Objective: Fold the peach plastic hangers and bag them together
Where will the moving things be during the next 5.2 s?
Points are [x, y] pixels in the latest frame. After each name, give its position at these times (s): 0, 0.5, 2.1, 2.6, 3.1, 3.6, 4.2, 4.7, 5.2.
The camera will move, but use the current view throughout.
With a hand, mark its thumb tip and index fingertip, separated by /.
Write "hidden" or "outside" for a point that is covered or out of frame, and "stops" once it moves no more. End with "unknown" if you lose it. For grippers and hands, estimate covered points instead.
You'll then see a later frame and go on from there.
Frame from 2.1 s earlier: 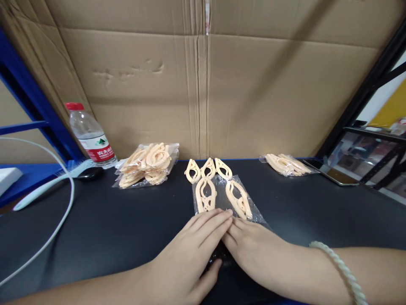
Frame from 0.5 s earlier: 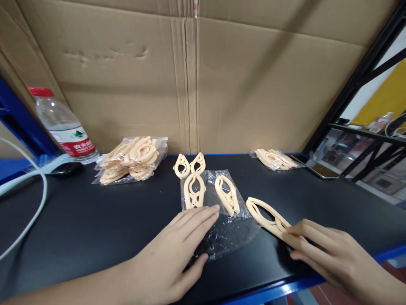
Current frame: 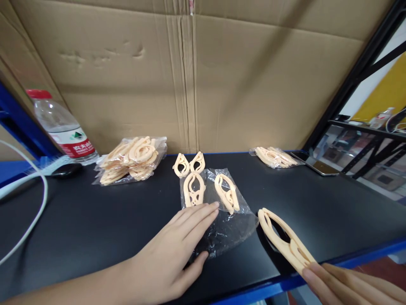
peach folded plastic hanger: [246, 226] [220, 237] [191, 190] stops
peach folded plastic hanger: [197, 163] [197, 163] [198, 163] [226, 165] [269, 187] [240, 186] [218, 186] [215, 190] [215, 190]
clear plastic bag with hangers: [219, 212] [219, 209] [216, 216] [217, 213] [218, 213] [219, 210] [212, 203] [216, 212] [218, 215]
left hand: [198, 249]/[223, 214] [194, 252]/[221, 214] [193, 256]/[221, 217] [194, 254]/[220, 215] [195, 251]/[220, 213] [194, 251]/[221, 214] [195, 252]/[219, 210] [195, 254]/[224, 217] [194, 256]/[223, 219]

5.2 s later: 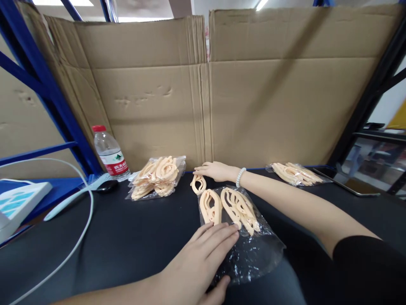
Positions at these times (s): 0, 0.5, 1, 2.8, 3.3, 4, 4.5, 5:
peach folded plastic hanger: [199, 183] [219, 180] [234, 180] [260, 256] [233, 204] [231, 208] stops
clear plastic bag with hangers: [240, 234] [238, 233] [240, 232] [240, 229] [232, 217] [233, 229] [229, 216] [227, 212]
left hand: [218, 277]/[245, 239] [218, 278]/[243, 239] [220, 275]/[242, 238] [219, 267]/[242, 227] [219, 269]/[242, 229] [203, 255]/[212, 266] [199, 227]/[202, 220] [194, 229]/[212, 226]
right hand: [210, 175]/[194, 175] [228, 179]/[222, 177] [244, 174]/[238, 177] outside [245, 245]/[232, 227] [276, 241]/[275, 248] [262, 216]/[262, 210] [262, 220]/[247, 217]

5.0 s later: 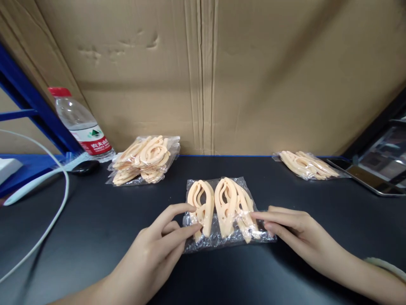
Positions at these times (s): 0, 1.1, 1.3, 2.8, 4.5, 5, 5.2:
clear plastic bag with hangers: [223, 213] [223, 210] [227, 211] [141, 145] [142, 139] stops
clear packet of peach hangers: [308, 166] [308, 166] [308, 166] [308, 166] [296, 162] [242, 203] [231, 225]
left hand: [180, 233]/[204, 230] [179, 242]/[196, 248] [177, 230]/[187, 245] [135, 133]/[131, 129] [207, 230]/[222, 211] [202, 217]/[210, 198] [201, 209]/[195, 187]
right hand: [267, 225]/[249, 219] [275, 231]/[268, 237] [285, 221]/[281, 232] [159, 121]/[163, 125] [281, 165]/[280, 152] [244, 188]/[236, 167] [249, 171]/[245, 168]

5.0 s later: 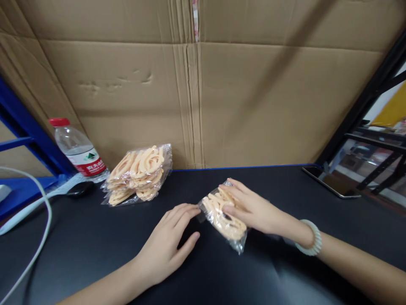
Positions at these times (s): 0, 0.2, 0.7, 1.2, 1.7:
clear packet of peach hangers: [227, 215] [219, 235] [224, 246] [213, 176] [209, 183]
left hand: [194, 230]/[200, 213] [193, 223]/[187, 203] [194, 235]/[195, 208] [197, 175]/[210, 165] [191, 195]/[199, 185]
right hand: [228, 202]/[222, 182] [233, 186]/[231, 182] [224, 206]/[226, 197] [240, 167]/[240, 165] [233, 185]/[229, 180]

